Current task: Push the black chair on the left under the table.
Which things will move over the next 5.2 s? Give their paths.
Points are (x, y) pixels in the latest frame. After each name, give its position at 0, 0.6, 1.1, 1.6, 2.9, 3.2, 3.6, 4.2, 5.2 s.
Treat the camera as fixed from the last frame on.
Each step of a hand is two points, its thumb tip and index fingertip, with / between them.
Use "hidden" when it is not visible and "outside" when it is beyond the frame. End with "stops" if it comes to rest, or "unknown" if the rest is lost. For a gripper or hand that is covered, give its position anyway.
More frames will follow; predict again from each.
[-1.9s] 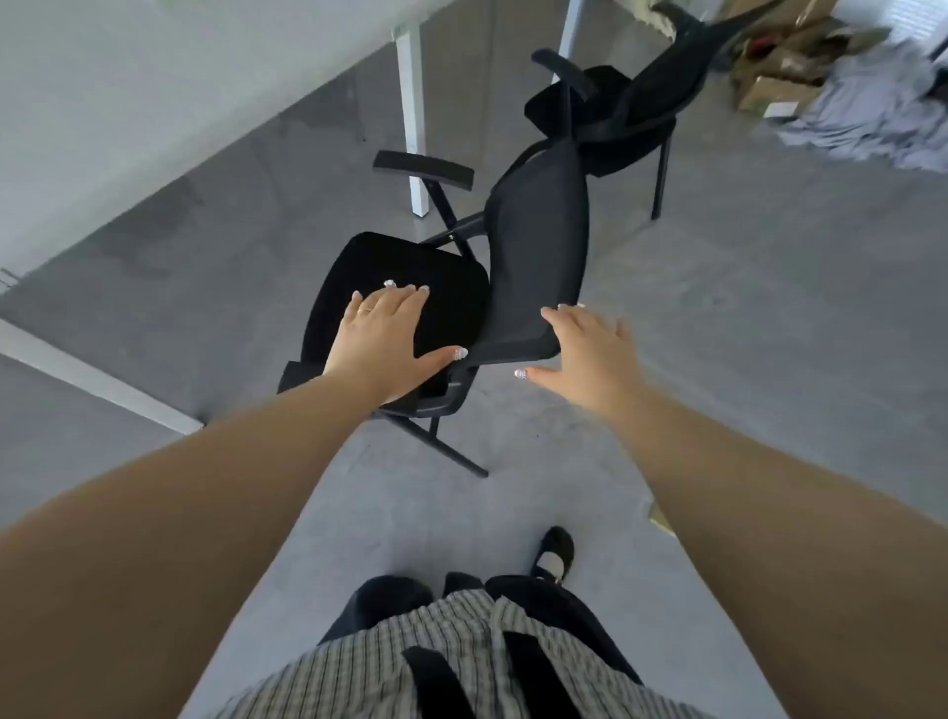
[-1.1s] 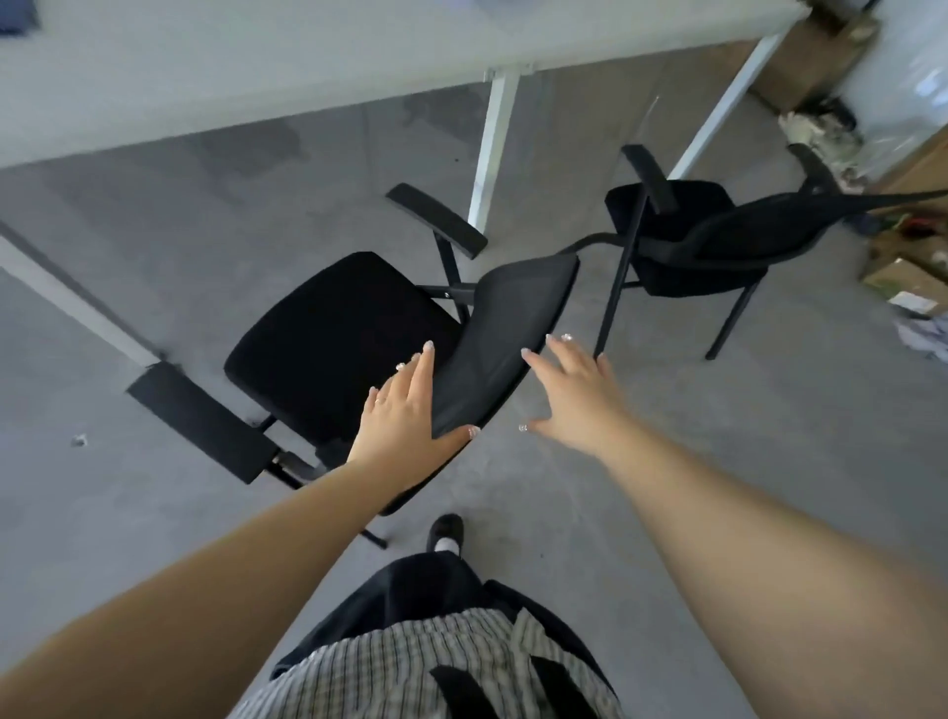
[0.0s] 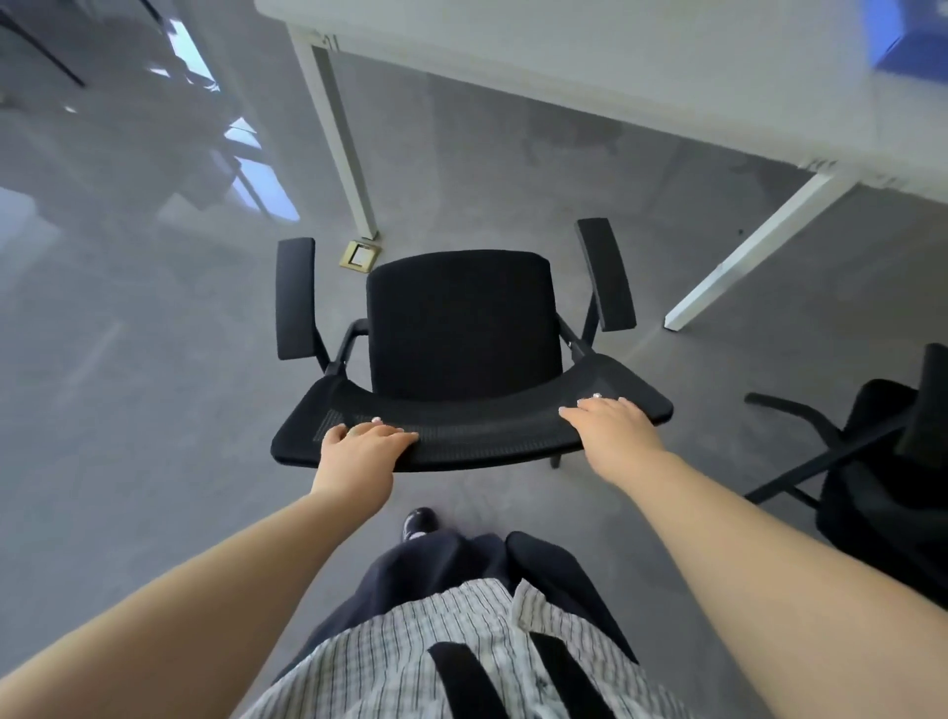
black mesh-back armchair: (467, 363) (461, 321) (424, 280) (424, 260) (472, 265) (485, 239) (503, 211) (512, 195) (515, 186)
left hand: (375, 451)/(416, 418) (352, 365)/(399, 346) (267, 282)/(319, 272) (269, 247)/(314, 239) (372, 251)/(404, 241) (392, 206)/(427, 197) (417, 140)/(452, 136) (440, 86)/(471, 91) (460, 85)/(479, 77)
right hand: (600, 432)/(562, 397) (567, 382)/(544, 358) (464, 312)/(442, 294) (457, 269)/(434, 263) (557, 271)/(523, 264) (570, 233)/(539, 223) (581, 177)/(557, 164) (601, 122)/(575, 112) (595, 127)/(589, 97)

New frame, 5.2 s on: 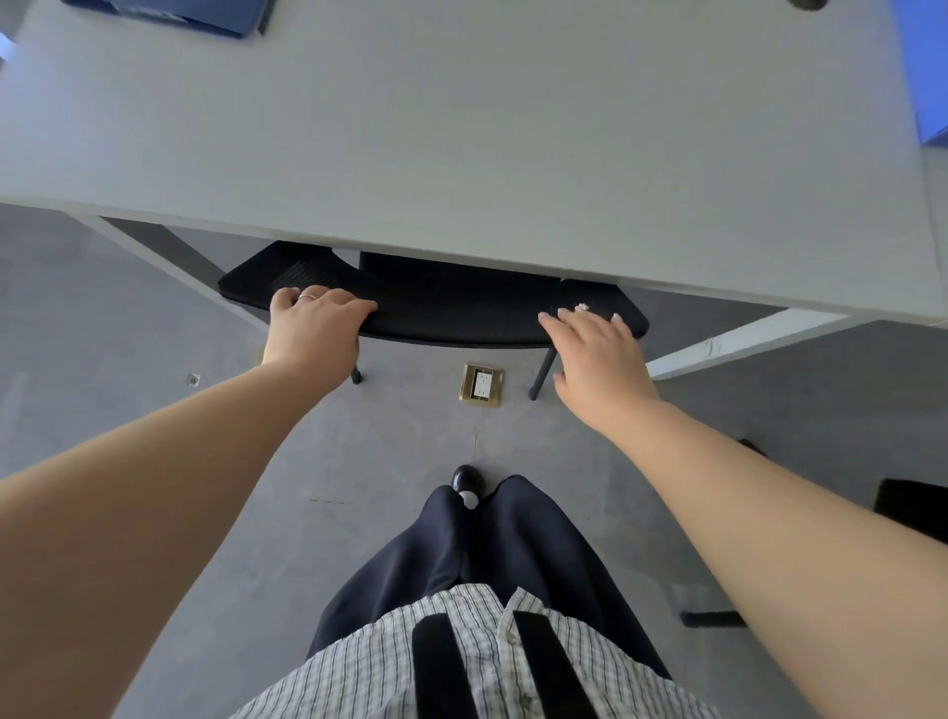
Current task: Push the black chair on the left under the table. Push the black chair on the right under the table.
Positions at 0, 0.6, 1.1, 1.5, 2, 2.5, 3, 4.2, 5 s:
black mesh-back armchair: (452, 301) (612, 313) stops
black mesh-back armchair: (914, 507) (914, 507) (914, 507) (914, 507) (914, 507) (914, 507) outside outside outside
left hand: (344, 327)/(372, 293) (431, 544)/(445, 473) outside outside outside outside outside outside outside
right hand: (565, 364)/(547, 309) (574, 641)/(605, 566) outside outside outside outside outside outside outside

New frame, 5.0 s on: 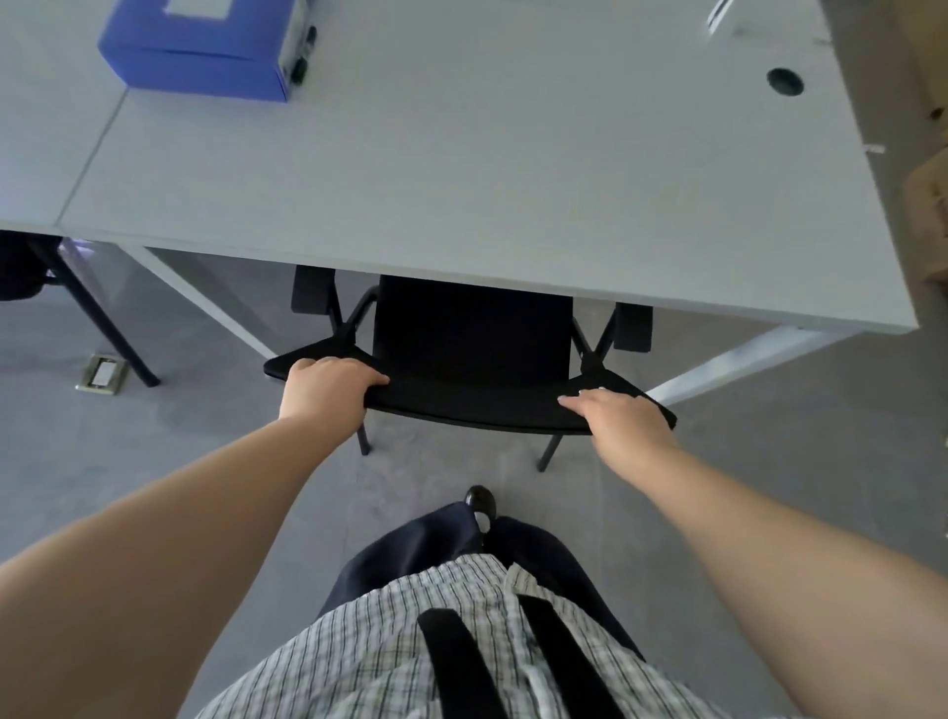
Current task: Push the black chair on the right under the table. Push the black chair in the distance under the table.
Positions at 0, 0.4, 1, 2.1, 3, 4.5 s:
black mesh-back armchair: (474, 359) (474, 338) (476, 332) (469, 303) (469, 303) hidden
left hand: (348, 384)/(389, 363) (352, 329)/(392, 314) (359, 294)/(398, 287) (500, 508)/(525, 453) (863, 585)/(873, 554) outside
right hand: (618, 422)/(562, 384) (608, 352)/(561, 330) (610, 319)/(564, 301) (600, 580)/(647, 531) outside outside

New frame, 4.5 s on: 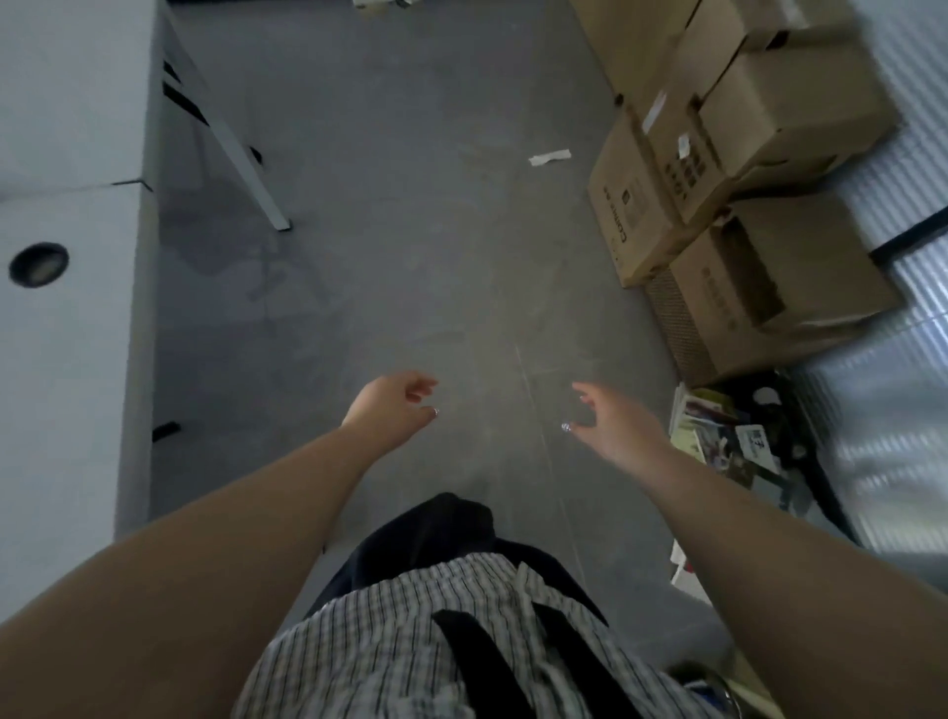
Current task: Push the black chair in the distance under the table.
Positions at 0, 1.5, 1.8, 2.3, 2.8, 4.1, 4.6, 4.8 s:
black mesh-back armchair: hidden (65, 15) (65, 15) (65, 15) (65, 15) (74, 13) (40, 18) (17, 23)
left hand: (434, 408)/(434, 382) outside outside outside outside outside outside outside
right hand: (565, 424)/(577, 380) outside outside outside outside outside outside outside

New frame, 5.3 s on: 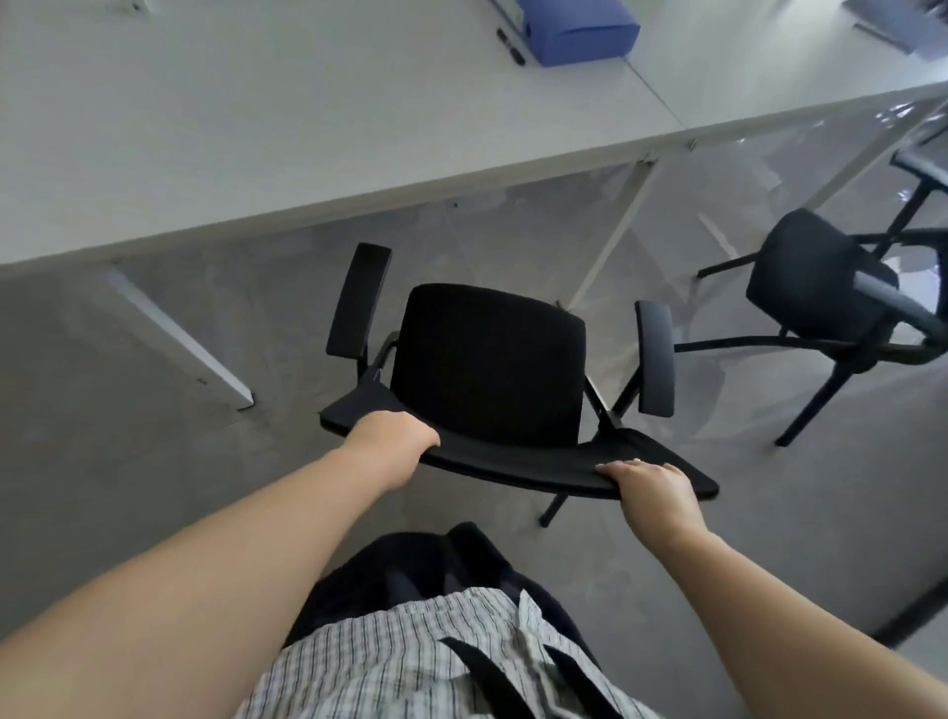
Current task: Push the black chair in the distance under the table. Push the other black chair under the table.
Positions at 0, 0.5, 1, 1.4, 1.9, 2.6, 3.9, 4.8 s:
black mesh-back armchair: (492, 397) (476, 358) (459, 299) (450, 284) (461, 271) (457, 271) (453, 243) (453, 243)
left hand: (389, 444)/(434, 441) (408, 403)/(450, 390) (408, 308)/(441, 282) (393, 245)/(426, 231) (394, 211)/(423, 203) (414, 213)/(421, 202) (812, 338)/(824, 323) outside
right hand: (634, 480)/(597, 450) (630, 385)/(589, 366) (599, 271)/(561, 264) (570, 213)/(539, 210) (554, 180)/(526, 180) (551, 184)/(527, 179) (889, 385)/(889, 359) outside

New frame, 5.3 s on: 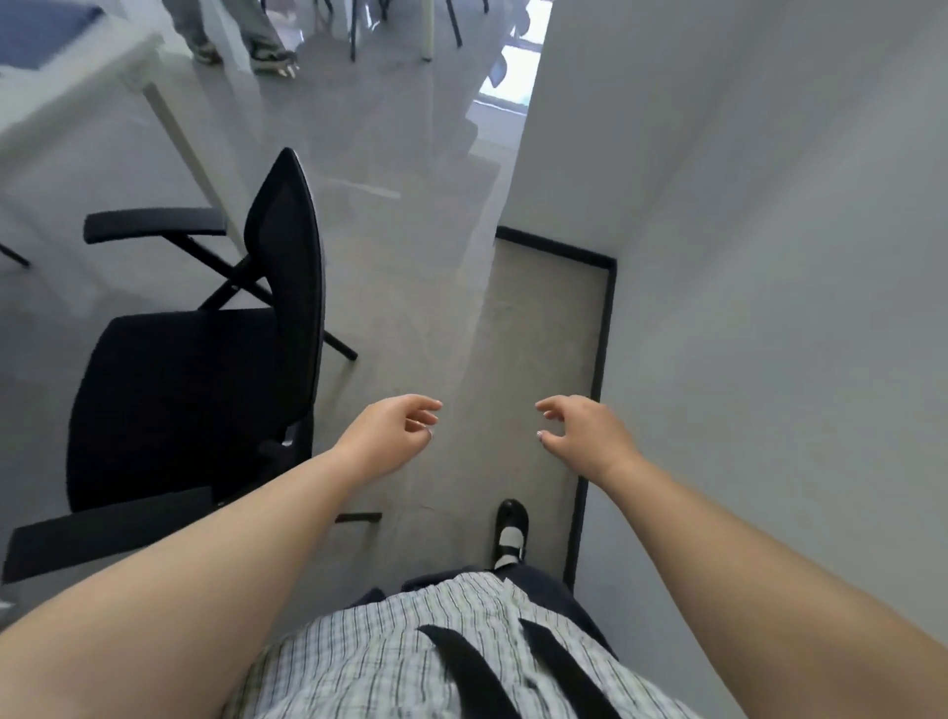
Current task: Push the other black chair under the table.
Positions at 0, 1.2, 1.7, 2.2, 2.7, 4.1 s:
black mesh-back armchair: (207, 385) (207, 385) (231, 382) (192, 377) (114, 365) (28, 343)
left hand: (425, 428)/(441, 406) (313, 274)/(279, 289) (316, 331)/(280, 308) (238, 347)/(210, 313) (58, 388)/(54, 332) outside
right hand: (540, 431)/(537, 405) (335, 232)/(279, 220) (306, 205)/(274, 230) (265, 204)/(229, 229) (183, 226)/(134, 243) outside

